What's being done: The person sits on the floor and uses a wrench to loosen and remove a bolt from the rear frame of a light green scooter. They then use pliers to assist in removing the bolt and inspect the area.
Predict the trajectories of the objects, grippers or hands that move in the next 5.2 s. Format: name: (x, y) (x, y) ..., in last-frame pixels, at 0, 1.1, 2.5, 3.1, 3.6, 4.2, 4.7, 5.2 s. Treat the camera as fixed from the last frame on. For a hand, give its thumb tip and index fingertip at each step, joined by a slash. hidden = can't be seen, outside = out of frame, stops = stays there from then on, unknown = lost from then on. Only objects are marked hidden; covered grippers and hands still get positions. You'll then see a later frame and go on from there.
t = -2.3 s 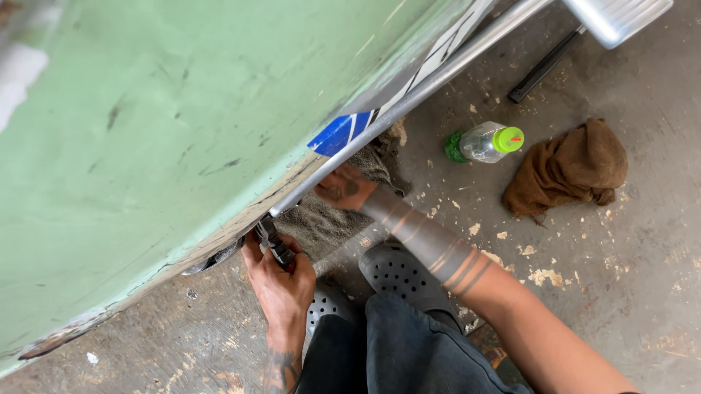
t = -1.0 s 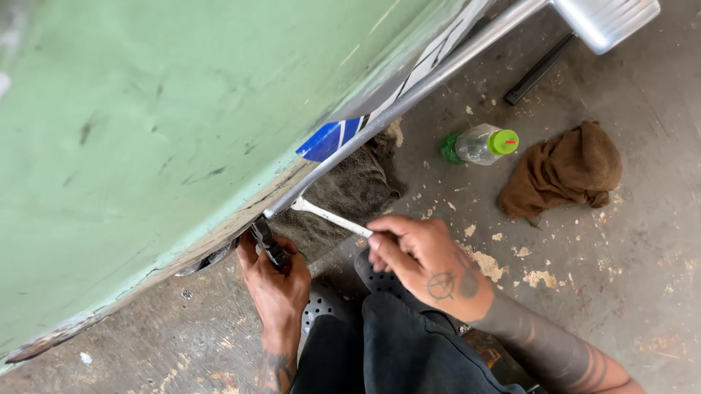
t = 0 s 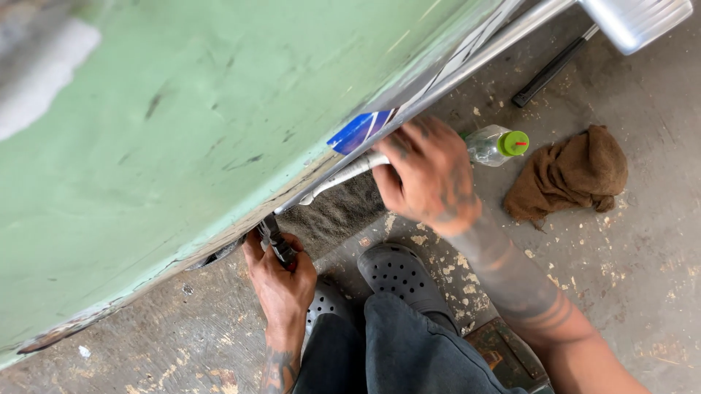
silver open-end wrench: (345, 175) (367, 209) (359, 229) (351, 229) (344, 231) (349, 228) (338, 231) (344, 212)
right hand: (373, 151)/(371, 142) (401, 211)/(394, 217) (389, 254)/(384, 241) (379, 250)/(374, 235) (366, 252)/(361, 239) (373, 250)/(368, 235) (357, 256)/(350, 241) (327, 152)/(303, 150)

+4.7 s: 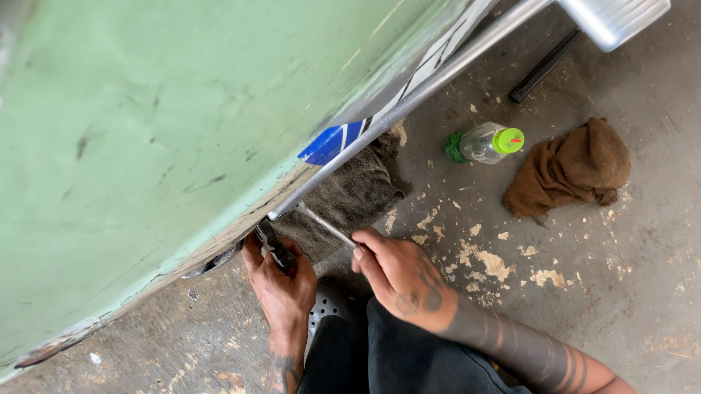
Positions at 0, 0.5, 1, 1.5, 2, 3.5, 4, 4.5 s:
silver open-end wrench: (333, 230) (339, 210) (345, 191) (346, 197) (347, 202) (351, 185) stops
right hand: (355, 254)/(348, 239) (326, 150)/(302, 148) (368, 175)/(373, 180) (316, 210)/(310, 207) (367, 196)/(371, 193) (304, 182)/(302, 206) (310, 195)/(300, 189) (344, 167)/(341, 157)

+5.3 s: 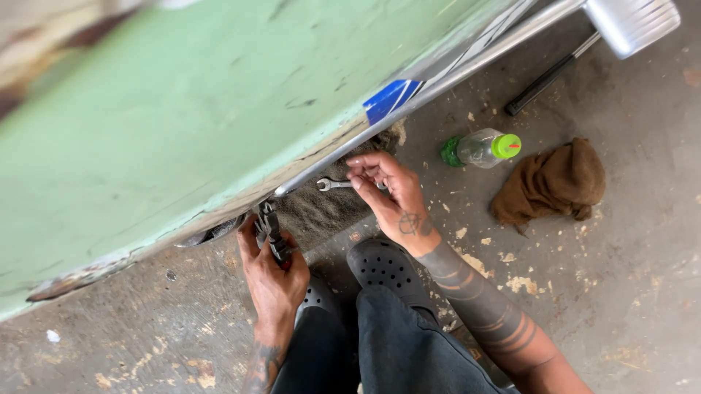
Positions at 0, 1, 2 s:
red and black handled pliers: (275, 236) (282, 213) (225, 253)
left hand: (285, 248)/(289, 248) (309, 222)/(311, 202) (305, 225)/(307, 198)
right hand: (351, 181)/(347, 164) (401, 197)/(390, 189) (640, 83)/(673, 9)

